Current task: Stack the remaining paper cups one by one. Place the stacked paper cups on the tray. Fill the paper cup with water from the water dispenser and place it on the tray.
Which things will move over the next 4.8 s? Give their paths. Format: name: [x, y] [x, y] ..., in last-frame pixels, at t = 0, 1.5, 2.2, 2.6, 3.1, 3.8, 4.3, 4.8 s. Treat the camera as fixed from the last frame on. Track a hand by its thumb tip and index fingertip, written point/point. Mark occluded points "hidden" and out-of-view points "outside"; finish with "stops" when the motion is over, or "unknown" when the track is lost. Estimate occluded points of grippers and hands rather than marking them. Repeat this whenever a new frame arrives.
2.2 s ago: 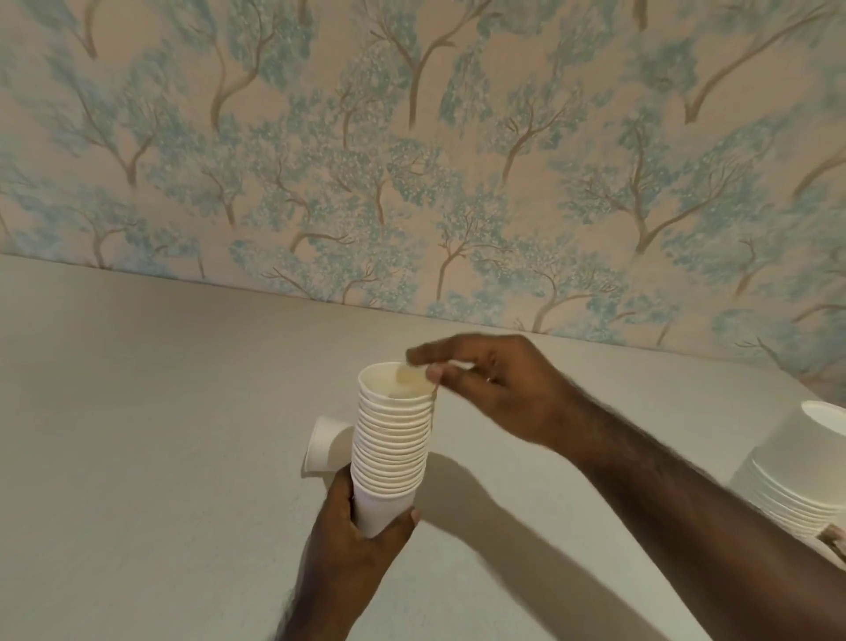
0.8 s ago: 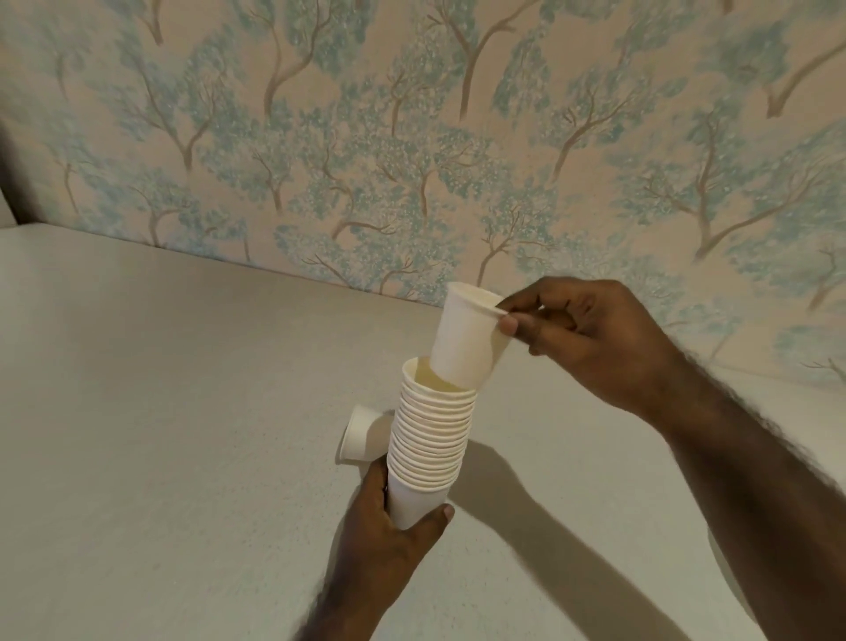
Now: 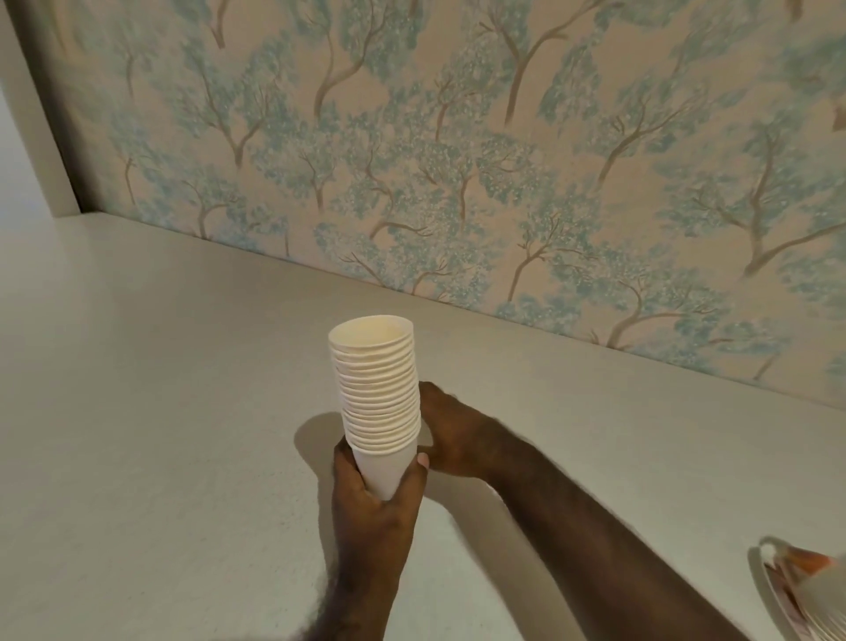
tall stack of white paper cups: [378, 403] [710, 573] outside outside outside outside stops
left hand: [428, 453]/[364, 423] outside/[633, 566] outside outside outside outside outside outside
right hand: [394, 453]/[388, 385] [746, 632]/[797, 406] outside outside outside outside unknown

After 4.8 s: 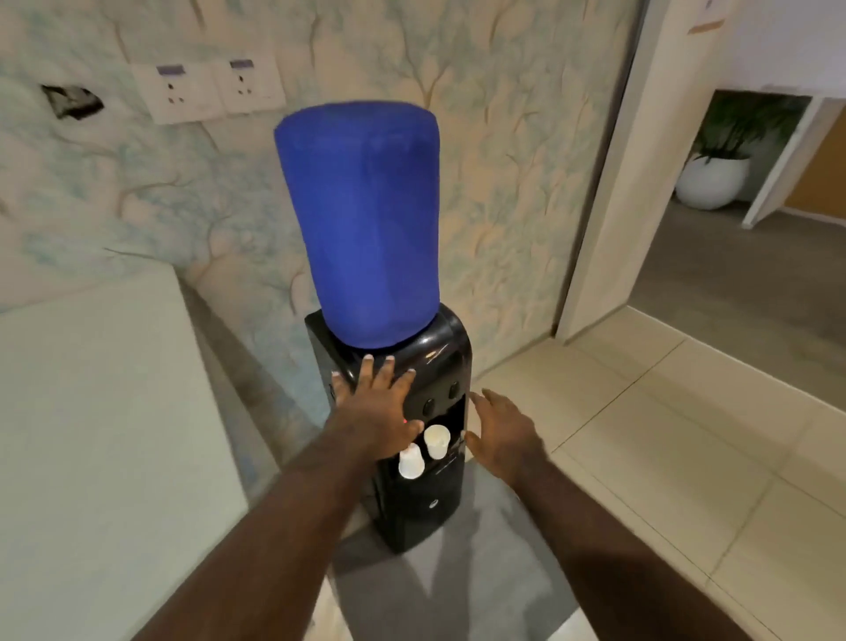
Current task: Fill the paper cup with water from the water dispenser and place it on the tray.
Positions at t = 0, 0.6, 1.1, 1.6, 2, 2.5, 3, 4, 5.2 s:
white paper cup: [411, 461] [411, 461] [416, 457] [426, 462] [460, 484] [399, 428] outside outside outside
white paper cup: [438, 441] [438, 441] [436, 438] [451, 455] [489, 455] [460, 395] outside outside outside
left hand: [422, 416]/[410, 360] [440, 491]/[421, 452] [413, 470]/[414, 442] [426, 463]/[420, 444] [465, 476]/[458, 454] [406, 414]/[405, 383] outside outside outside
right hand: [463, 430]/[472, 390] [462, 468]/[467, 428] [438, 457]/[438, 437] [454, 464]/[456, 461] [488, 466]/[488, 464] [465, 419]/[464, 416] outside outside outside

